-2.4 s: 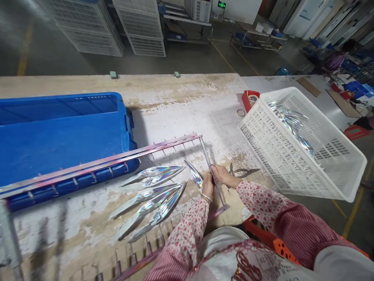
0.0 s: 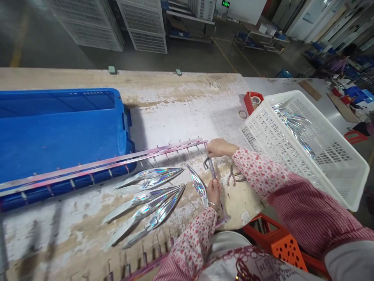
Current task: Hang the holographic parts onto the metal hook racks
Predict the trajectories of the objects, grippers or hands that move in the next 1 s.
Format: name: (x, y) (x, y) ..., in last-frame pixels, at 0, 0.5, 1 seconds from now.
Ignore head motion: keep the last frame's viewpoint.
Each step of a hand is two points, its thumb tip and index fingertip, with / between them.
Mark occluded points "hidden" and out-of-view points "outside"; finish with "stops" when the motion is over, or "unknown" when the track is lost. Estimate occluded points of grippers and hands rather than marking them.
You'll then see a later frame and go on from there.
bent metal wrench tool: (207, 159) (206, 143) (216, 150)
right hand: (207, 149)/(209, 149) (209, 145)/(211, 144) (221, 153)/(221, 152)

